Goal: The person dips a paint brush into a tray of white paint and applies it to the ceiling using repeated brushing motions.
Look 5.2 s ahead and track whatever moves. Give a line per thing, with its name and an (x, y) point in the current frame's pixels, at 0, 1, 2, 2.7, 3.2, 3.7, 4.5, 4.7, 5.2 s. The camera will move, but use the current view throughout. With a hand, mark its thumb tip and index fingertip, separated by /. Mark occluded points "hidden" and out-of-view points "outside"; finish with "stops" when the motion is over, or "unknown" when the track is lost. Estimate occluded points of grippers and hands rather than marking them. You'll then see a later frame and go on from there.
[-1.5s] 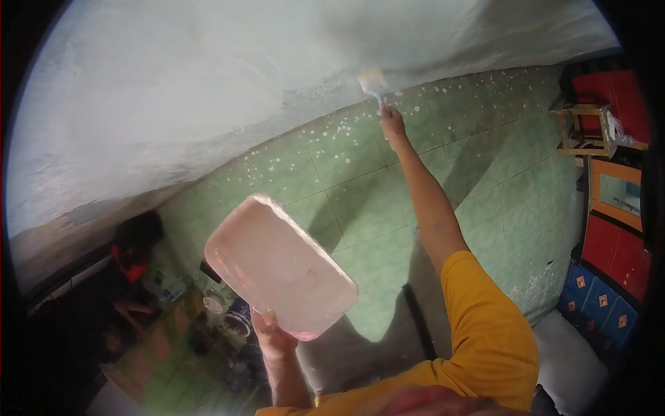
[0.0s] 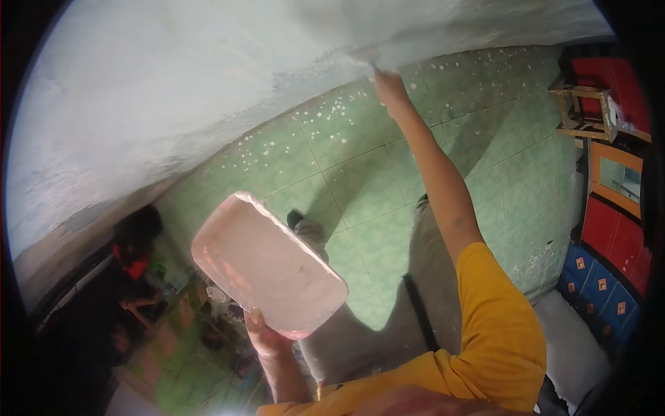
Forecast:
pink plastic paint tray: (269, 266) (273, 253) (265, 253) (268, 262) (273, 241) (265, 266) (269, 247) (268, 256) (224, 308)
paint brush with blue handle: (367, 64) (379, 75) (364, 87) (378, 41) (372, 88) (374, 45) (373, 76) (378, 58) outside
left hand: (251, 311)/(258, 275) (255, 299)/(264, 265) (249, 292)/(252, 264) (252, 309)/(260, 272) (261, 278)/(270, 253) (246, 312)/(259, 274) (249, 284)/(255, 261) (248, 301)/(261, 265) (207, 365)/(221, 311)
right hand: (375, 67)/(373, 82) (374, 84)/(377, 86) (371, 88)/(371, 94) (389, 69)/(385, 73) (378, 89)/(381, 93) (395, 73)/(393, 84) (373, 80)/(375, 88) (390, 66)/(388, 77) (445, 7)/(429, 26)

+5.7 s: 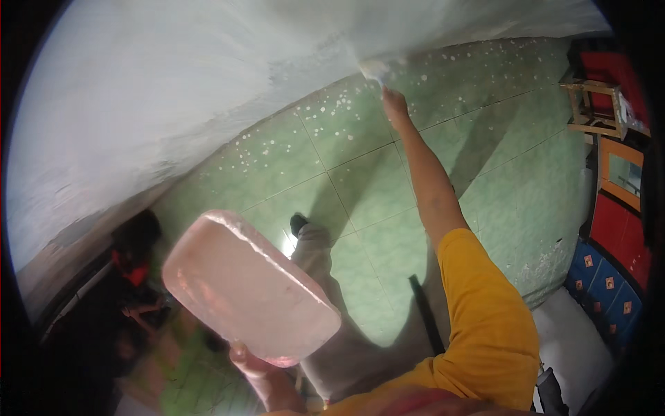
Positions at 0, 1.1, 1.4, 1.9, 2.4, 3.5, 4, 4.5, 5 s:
pink plastic paint tray: (250, 288) (221, 360) (246, 295) (255, 267) (161, 369) (233, 276) (219, 296) (231, 274) (220, 290)
paint brush with blue handle: (376, 75) outside (378, 57) (381, 67) hidden (371, 72) (412, 21) (377, 79) (383, 40)
left hand: (238, 341)/(250, 299) (209, 413)/(213, 360) (230, 349)/(240, 307) (229, 313)/(231, 287) (158, 415)/(164, 368) (211, 315)/(210, 292) (196, 339)/(199, 307) (207, 313)/(215, 288) (202, 334)/(215, 298)
right hand: (386, 81)/(386, 91) (439, 3)/(424, 21) (389, 75)/(386, 86) (379, 68)/(383, 81) outside (378, 76)/(379, 88) (406, 49)/(400, 70) (383, 85)/(387, 96) (400, 69)/(399, 87)

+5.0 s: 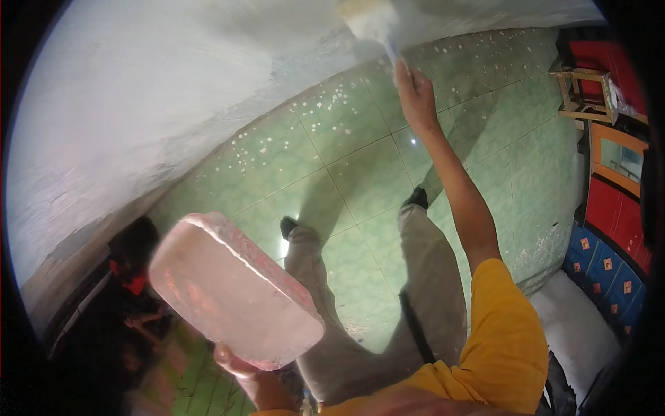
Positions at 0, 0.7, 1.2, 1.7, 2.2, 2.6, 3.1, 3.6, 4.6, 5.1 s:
pink plastic paint tray: (235, 292) (238, 275) (203, 344) hidden hidden hidden hidden hidden hidden hidden
paint brush with blue handle: (381, 33) (361, 70) outside hidden hidden hidden hidden hidden hidden hidden
left hand: (220, 342)/(230, 302) (222, 321)/(219, 296) (188, 397)/(199, 346) unknown
right hand: (399, 61)/(397, 79) (369, 71)/(370, 84) (453, 23)/(441, 63) unknown

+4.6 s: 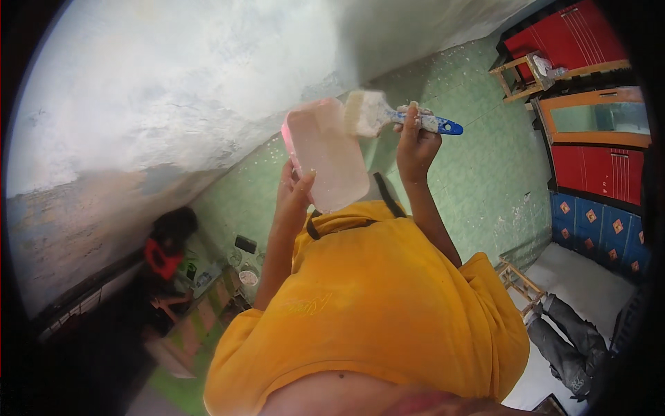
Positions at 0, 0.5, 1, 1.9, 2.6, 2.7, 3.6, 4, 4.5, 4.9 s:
pink plastic paint tray: (326, 155) (346, 145) (330, 132) (290, 149) (306, 170) (304, 172) (306, 175) (309, 175) (310, 177) (304, 181)
paint brush with blue handle: (392, 116) (417, 90) (382, 90) (332, 37) (342, 74) (337, 65) (345, 39) (350, 29) (345, 36) (335, 49)
left hand: (310, 171)/(303, 152) (332, 158)/(325, 145) (318, 148)/(307, 134) (279, 167)/(276, 156) (298, 183)/(297, 177) (297, 186)/(297, 179) (296, 195)/(301, 182) (300, 196)/(303, 183) (300, 196)/(304, 184) (294, 204)/(299, 190)
right hand: (409, 107)/(403, 109) (440, 87)/(428, 90) (414, 86)/(397, 87) (340, 30)/(333, 32) (350, 73)/(346, 73) (347, 64)/(342, 64) (355, 39)/(350, 39) (363, 38)/(357, 33) (354, 35)/(349, 34) (346, 56)/(343, 52)

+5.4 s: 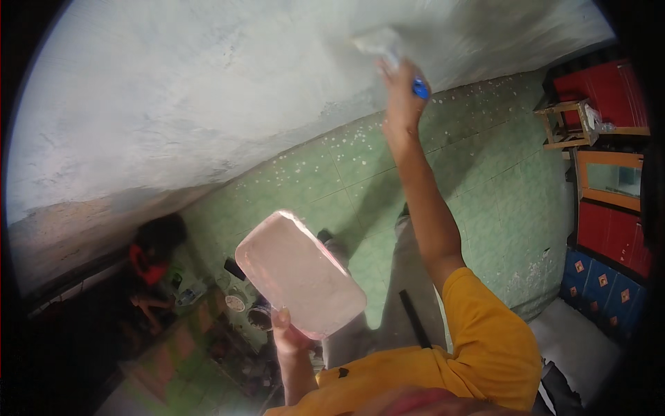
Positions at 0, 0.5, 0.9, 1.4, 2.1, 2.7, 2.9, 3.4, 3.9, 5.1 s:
pink plastic paint tray: (300, 275) (304, 265) (312, 256) (316, 253) (300, 258) (308, 253) (333, 276) (473, 320) (428, 316) (427, 312)
paint brush with blue handle: (391, 56) (378, 96) (399, 49) (379, 103) (385, 50) (425, 127) (529, 225) (574, 345) (574, 282) (565, 196)
left hand: (284, 313)/(294, 279) (283, 301)/(295, 274) (302, 285)/(303, 258) (310, 278)/(306, 253) (292, 287)/(290, 258) (295, 296)/(284, 247) (312, 329)/(296, 247) (466, 377)/(409, 291) (420, 376)/(358, 286) (409, 383)/(351, 277)
right hand: (404, 59)/(395, 54) (388, 99)/(385, 94) (414, 66)/(405, 58) (386, 99)/(383, 97) (402, 63)/(394, 53) (450, 134)/(440, 128) (562, 245)/(556, 223) (577, 337)/(596, 329) (614, 270)/(603, 256) (607, 187)/(588, 175)

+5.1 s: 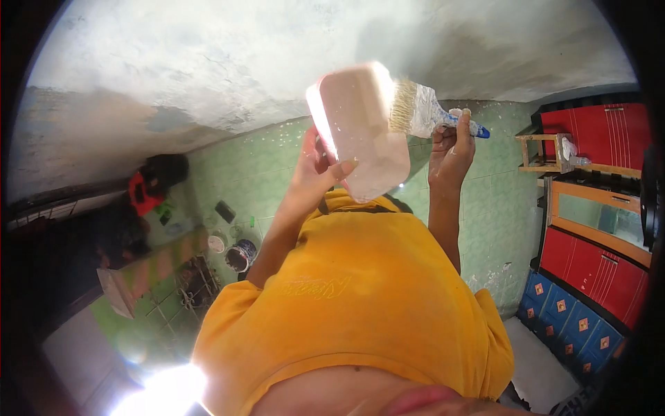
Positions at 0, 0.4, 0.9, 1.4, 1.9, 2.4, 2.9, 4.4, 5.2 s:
pink plastic paint tray: (359, 130) (341, 140) (317, 156) (313, 161) (310, 170) (302, 173) stops
paint brush with blue handle: (439, 116) (423, 115) (372, 96) (381, 76) (366, 98) (366, 86) (364, 91) (366, 94) (370, 104)
left hand: (351, 160)/(334, 120) (333, 166)/(318, 135) (313, 170)/(302, 155) (310, 173)/(300, 161) (306, 182)/(298, 172) (299, 187)/(293, 176) stops
right hand: (468, 114)/(456, 110) (446, 123)/(437, 119) (379, 98)/(377, 97) (387, 89)/(385, 83) (374, 100)/(372, 98) (374, 97)/(371, 94) (370, 94)/(368, 93) (370, 104)/(368, 102) (371, 114)/(369, 114)

